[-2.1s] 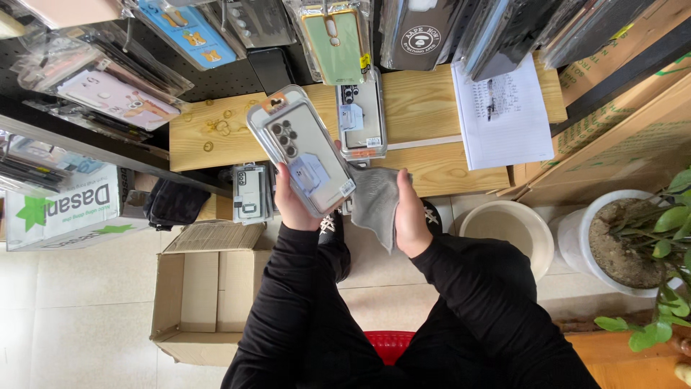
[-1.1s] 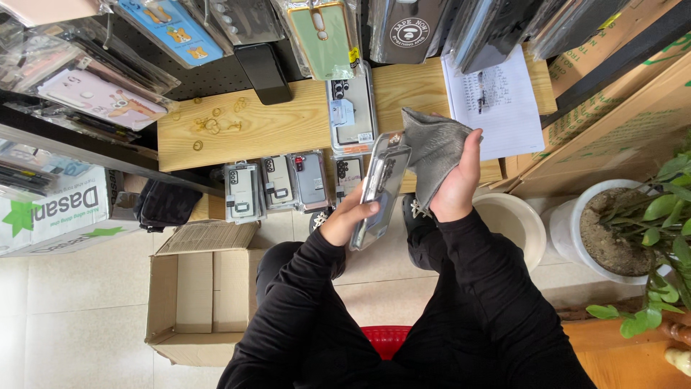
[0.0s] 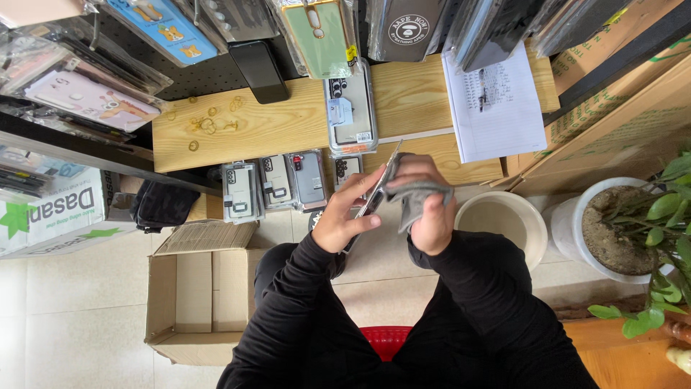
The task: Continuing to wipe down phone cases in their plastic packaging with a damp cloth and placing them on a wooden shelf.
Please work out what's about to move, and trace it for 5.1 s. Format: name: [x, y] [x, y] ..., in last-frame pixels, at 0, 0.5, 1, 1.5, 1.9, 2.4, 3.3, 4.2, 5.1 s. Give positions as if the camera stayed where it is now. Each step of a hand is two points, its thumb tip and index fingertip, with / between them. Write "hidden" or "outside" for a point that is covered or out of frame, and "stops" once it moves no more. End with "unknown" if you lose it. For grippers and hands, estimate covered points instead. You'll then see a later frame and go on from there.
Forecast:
clear phone case in white-backed Sulada package: [374, 198] [361, 201] [342, 227] [350, 234] [330, 221] [343, 206] [339, 191] [367, 217] [319, 166]
gray cleaning cloth: [416, 197] [418, 162] [389, 175] [379, 174] [384, 172] [412, 162] [406, 162] [389, 186] [373, 202]
left hand: [379, 227]/[381, 174] [344, 200]/[369, 176] [313, 197]/[388, 214] [332, 191]/[390, 222] [298, 183]/[371, 184] [316, 183]/[368, 179] [312, 180]/[358, 163] [383, 215]/[383, 180] [286, 159]/[312, 153]
right hand: [448, 203]/[391, 192] [459, 137]/[444, 143] [421, 204]/[370, 174] [408, 198]/[366, 172] [413, 187]/[373, 175] [446, 156]/[382, 122] [453, 146]/[431, 145] [402, 194]/[367, 168] [352, 165]/[346, 177]

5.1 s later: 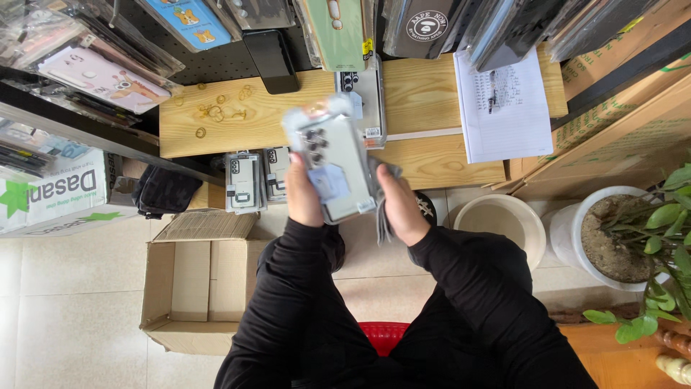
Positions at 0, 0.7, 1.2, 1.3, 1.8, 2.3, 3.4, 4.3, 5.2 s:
clear phone case in white-backed Sulada package: [329, 160] [368, 173] [293, 149] [300, 147] [291, 162] [333, 174] [325, 157] [328, 150] [307, 148]
gray cleaning cloth: [382, 198] [405, 175] [362, 197] [367, 198] [364, 210] [395, 170] [392, 162] [390, 168] [387, 184]
left hand: [297, 151]/[322, 147] [347, 166]/[374, 180] [250, 156]/[270, 140] [262, 161]/[282, 140] [334, 178]/[301, 137] [355, 212]/[343, 152] [314, 170]/[342, 136] [304, 154]/[347, 126] [306, 140]/[300, 126]
right hand: [364, 160]/[355, 172] [410, 147]/[392, 145] [375, 183]/[368, 190] [378, 166]/[371, 177] [384, 181]/[367, 184] [420, 151]/[398, 147] [412, 144]/[390, 140] [411, 141]/[389, 136] [394, 181]/[396, 184]

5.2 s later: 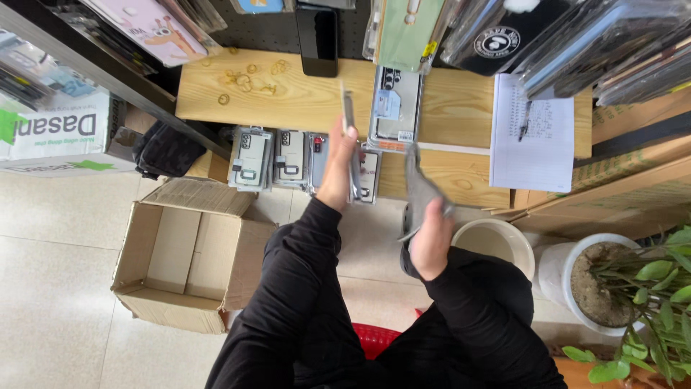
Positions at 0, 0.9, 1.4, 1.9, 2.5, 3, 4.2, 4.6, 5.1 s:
clear phone case in white-backed Sulada package: [350, 140] [422, 188] [375, 152] [431, 199] [420, 191] [398, 161] [420, 213] [400, 157] [335, 137]
gray cleaning cloth: [421, 192] [465, 164] [387, 206] [484, 150] [467, 153] [406, 180] [448, 153] [403, 181] [366, 207]
left hand: [356, 133]/[344, 116] [421, 182]/[414, 157] [371, 149]/[369, 137] [433, 206]/[418, 167] [407, 187]/[423, 187] [367, 159]/[394, 157] [412, 191]/[430, 183] [373, 146]/[406, 161] [305, 133]/[330, 123]
right hand: [432, 191]/[428, 194] [509, 176]/[486, 170] [381, 234]/[375, 194] [506, 165]/[483, 139] [490, 164]/[468, 161] [370, 215]/[379, 171] [444, 173]/[450, 126] [381, 217]/[378, 172] [366, 242]/[342, 217]

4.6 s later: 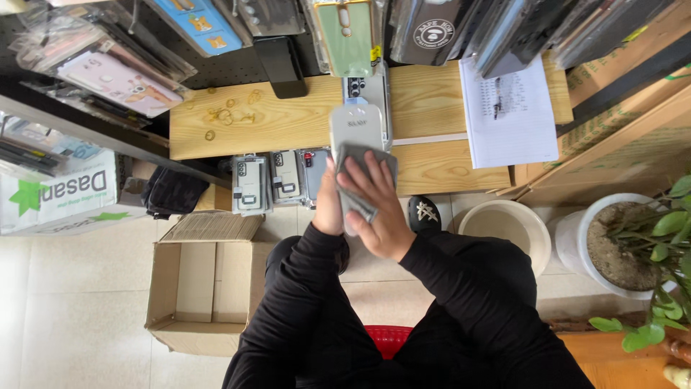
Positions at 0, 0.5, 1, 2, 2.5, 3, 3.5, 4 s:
clear phone case in white-backed Sulada package: [357, 160] [305, 152] [390, 207] [355, 173] [295, 147] [395, 206] [370, 166] [325, 156]
gray cleaning cloth: [365, 182] [340, 211] [399, 150] [371, 172] [348, 200] [405, 138] [371, 177] [341, 213]
left hand: [330, 154]/[365, 163] [274, 154]/[298, 140] [376, 177]/[402, 176] [328, 165]/[359, 170] [262, 151]/[286, 130] [391, 183]/[406, 166] [350, 167]/[369, 151] [295, 149]/[329, 141]
right hand: [351, 219]/[340, 178] [344, 245]/[320, 225] [391, 196]/[377, 147] [363, 207]/[356, 171] [358, 225]/[336, 204] [402, 181]/[402, 123] [360, 218]/[349, 174] [335, 262]/[312, 229]

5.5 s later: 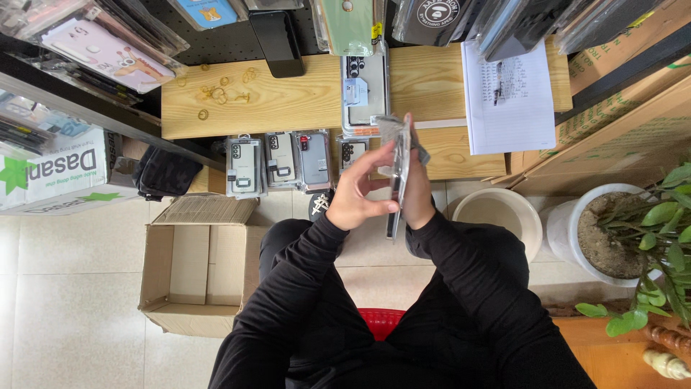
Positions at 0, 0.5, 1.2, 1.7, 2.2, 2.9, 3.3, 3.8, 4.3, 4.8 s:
clear phone case in white-backed Sulada package: [397, 178] [330, 137] [353, 126] [374, 81] [373, 77] [360, 83] stops
gray cleaning cloth: [408, 140] [368, 196] [455, 126] [461, 119] [457, 124] [417, 136] [381, 139] [425, 135] [429, 127] [430, 131]
black-rimmed phone case in clear box with purple handwriting: [353, 158] [353, 158] [353, 158] [353, 158] [353, 158] [353, 158] [353, 158] [353, 158] [356, 153] [368, 179]
left hand: [402, 216]/[392, 148] [328, 158]/[306, 113] [380, 129]/[335, 104] [395, 77]/[352, 73] [398, 83]/[349, 61] [403, 139]/[397, 145] [359, 127]/[357, 131] [373, 179]/[368, 185] [353, 183]/[349, 192] [377, 201]/[365, 198]
right hand: [418, 150]/[417, 121] [365, 145]/[362, 160] [501, 110]/[481, 103] [508, 107]/[479, 95] [505, 110]/[473, 98] [440, 127]/[434, 115] [412, 132]/[402, 132] [445, 112]/[437, 116] [449, 115]/[444, 121] [452, 111]/[445, 116]

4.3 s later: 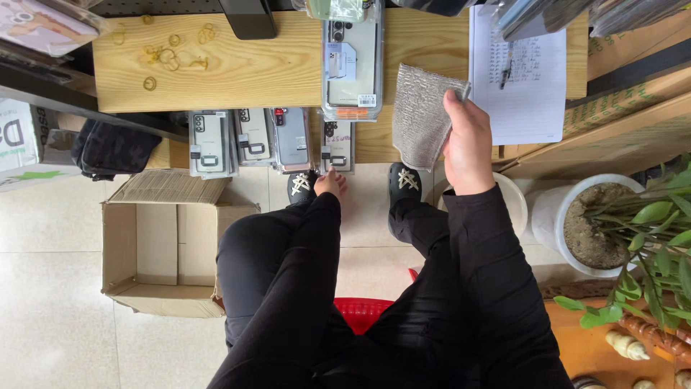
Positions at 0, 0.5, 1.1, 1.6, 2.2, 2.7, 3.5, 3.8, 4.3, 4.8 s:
gray cleaning cloth: [425, 115] [427, 118] [429, 138] [426, 137] [415, 124] [382, 143] [339, 184] [308, 212] [400, 147] [385, 152]
black-rimmed phone case in clear box with purple handwriting: [338, 145] [353, 178] outside [369, 181] [320, 224] [320, 313] [301, 214] [240, 182] [328, 240] [323, 319]
left hand: [335, 164]/[331, 173] [361, 188]/[348, 182] [333, 238]/[330, 206] [383, 179]/[371, 121] [328, 127]/[376, 123] [362, 147]/[398, 148] [300, 128]/[344, 121] [227, 125]/[289, 90] [341, 135]/[359, 114] [359, 154]/[395, 147]
right hand: [451, 101]/[444, 108] [454, 96]/[445, 101] [465, 122]/[451, 119] [426, 131]/[411, 127] [422, 138]/[415, 119] [361, 196]/[366, 129] [320, 235]/[301, 187] [300, 270]/[272, 233] [413, 203]/[387, 129] [370, 204]/[369, 137]

